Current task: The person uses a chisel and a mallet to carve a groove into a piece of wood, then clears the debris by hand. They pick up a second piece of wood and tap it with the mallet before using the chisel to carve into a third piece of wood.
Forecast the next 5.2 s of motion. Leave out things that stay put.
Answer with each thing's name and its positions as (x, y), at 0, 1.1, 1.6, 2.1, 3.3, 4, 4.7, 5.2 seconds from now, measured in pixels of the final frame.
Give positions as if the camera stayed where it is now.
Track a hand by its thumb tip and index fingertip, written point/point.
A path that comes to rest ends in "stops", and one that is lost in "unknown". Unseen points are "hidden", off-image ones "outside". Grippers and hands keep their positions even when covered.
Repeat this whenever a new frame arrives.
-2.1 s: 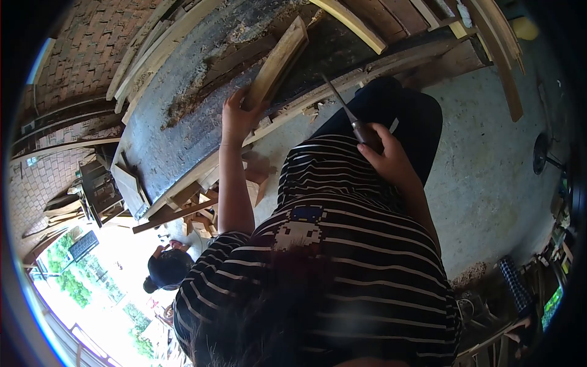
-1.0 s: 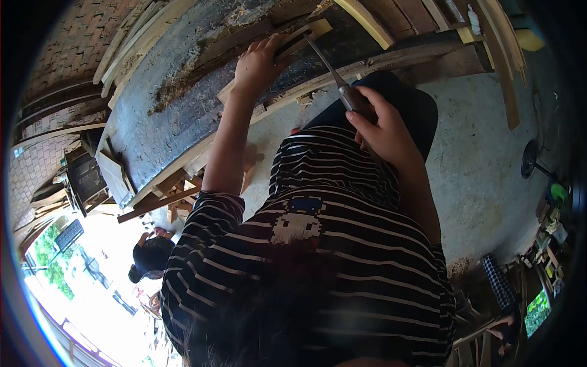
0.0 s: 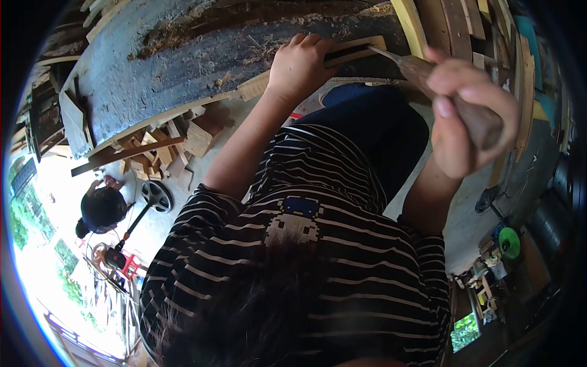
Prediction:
wooden-handled chisel: (422, 75) (437, 42) (414, 28) (424, 33) (418, 17) (405, 13) (436, 43) (429, 38)
left hand: (336, 64)/(331, 46) (342, 56)/(339, 37) stops
right hand: (436, 91)/(462, 78) (567, 137)/(506, 63) (538, 66)/(462, 17) (482, 30)/(485, 2) outside outside (506, 68)/(524, 40) (476, 35)/(501, 12)

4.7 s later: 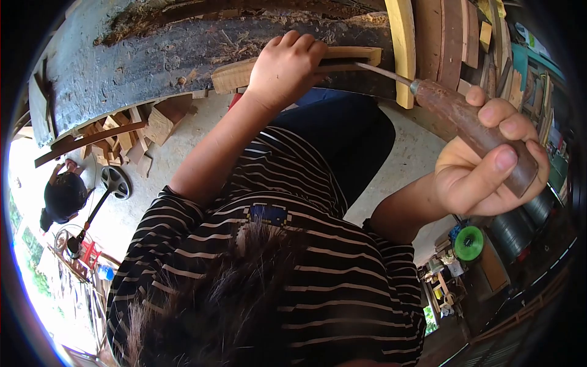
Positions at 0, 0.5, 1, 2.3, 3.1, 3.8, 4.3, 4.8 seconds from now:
slotted wooden piece: (299, 64) (300, 64) (299, 63) (290, 62) (294, 63) (302, 59) (308, 54) (313, 59)
wooden-handled chisel: (440, 102) (437, 102) (423, 71) (402, 71) (368, 59) (466, 115) (445, 125) (434, 132)
left hand: (318, 72)/(322, 48) (320, 72)/(322, 49) (322, 68)/(320, 47) (265, 79)/(253, 56) (267, 75)/(255, 55) (271, 75)/(261, 56) (284, 64)/(280, 36) (336, 71)/(322, 49)
right hand: (506, 157)/(539, 139) (491, 116)/(532, 108) (470, 69)/(500, 56) (449, 45)/(483, 37) (395, 20)/(440, 18) (536, 162)/(556, 162) (500, 162)/(517, 148) (466, 150)/(481, 146)

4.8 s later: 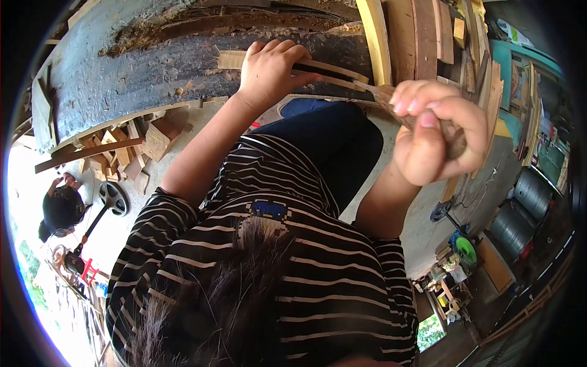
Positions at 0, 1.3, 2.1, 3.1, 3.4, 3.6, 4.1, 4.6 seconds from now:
wooden-handled chisel: (390, 99) (409, 138) (370, 123) (403, 129) (401, 136) (398, 134) (393, 129) (376, 126)
right hand: (423, 110)/(437, 103) (468, 213)/(461, 182) (373, 213)/(383, 189) (473, 201)/(452, 174) (467, 224)/(448, 195) (462, 214)/(443, 187) (453, 212)/(434, 184) (422, 213)/(403, 183)

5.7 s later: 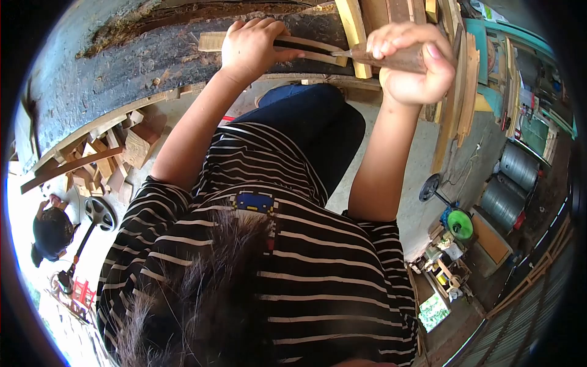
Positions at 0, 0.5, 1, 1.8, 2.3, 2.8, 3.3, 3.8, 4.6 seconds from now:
slotted wooden piece: (276, 45) (279, 44) (281, 43) (281, 42) (280, 41) (283, 46) (289, 48) (298, 49) (290, 42)
wooden-handled chisel: (374, 56) (375, 69) (380, 76) (393, 78) (393, 74) (412, 74) (436, 194) (423, 183) (436, 102)
left hand: (299, 55)/(280, 33) (304, 57)/(287, 34) (304, 57)/(287, 33) (305, 58)/(286, 34) (305, 58)/(286, 34) (304, 58)/(287, 32) (292, 60)/(290, 28) (292, 68)/(301, 46) (291, 55)/(292, 49)
right hand: (436, 53)/(398, 42) (450, 94)/(422, 81) (460, 130)/(430, 112) (474, 134)/(445, 116) (473, 126)/(444, 111) (494, 104)/(466, 82) (466, 245)/(461, 238) (459, 225)/(455, 219) (459, 116)/(466, 122)

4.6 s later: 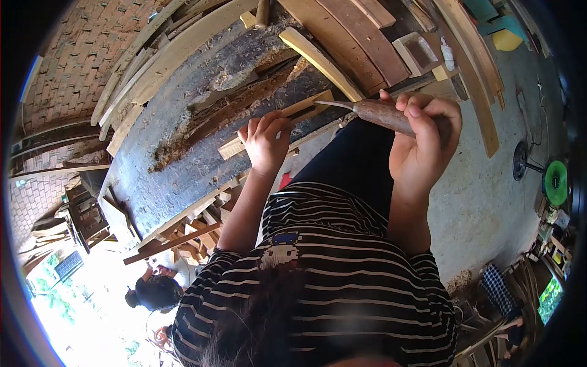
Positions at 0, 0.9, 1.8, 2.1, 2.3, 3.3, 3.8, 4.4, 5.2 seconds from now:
slotted wooden piece: (277, 122) (279, 129) (281, 166) stops
wooden-handled chisel: (377, 113) (342, 100) (288, 82) (291, 82) (298, 84) (308, 99) (305, 98) (297, 55) (294, 63)
yellow wooden stick (mallet): (324, 62) (324, 62) (322, 64) (317, 61) (326, 43) (273, 23) (262, 21) (252, 19) (269, 31)
left hand: (290, 126)/(286, 122) (295, 127)/(289, 120) (293, 27)/(289, 25) (297, 27)/(288, 30) (311, 31)/(300, 35) (335, 39)/(327, 29) (330, 41)/(320, 39) (335, 48)/(323, 40) (333, 51)/(325, 41)
right hand: (413, 107)/(428, 105) (354, 80)/(373, 81) (334, 94)/(351, 77) (335, 97)/(349, 81) (341, 78)/(352, 75) (363, 107)/(392, 88) (350, 108)/(383, 91) (347, 107)/(380, 64) (358, 120)/(385, 104)

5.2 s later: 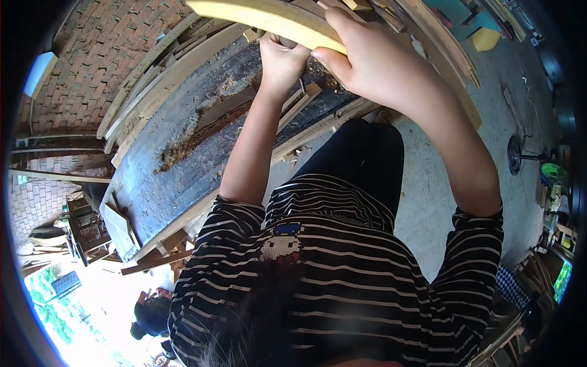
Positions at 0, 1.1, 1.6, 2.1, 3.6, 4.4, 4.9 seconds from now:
wooden-handled chisel: (290, 44) (298, 46) (274, 45) (288, 43) (281, 51) (277, 50) (304, 49)
yellow wooden stick (mallet): (273, 18) (303, 13) (396, 83) (391, 121) (361, 1) (224, 14) (288, 3)
left hand: (315, 33)/(310, 29) (317, 45)/(311, 42) (302, 35)/(289, 44) (313, 36)/(302, 42) (305, 41)/(296, 48) (305, 40)/(294, 32) (322, 49)/(314, 47)
right hand: (330, 50)/(347, 43) (320, 40)/(332, 18) (408, 120)/(401, 122) (394, 151)/(388, 153) outside (287, 40)/(245, 7) (314, 34)/outside

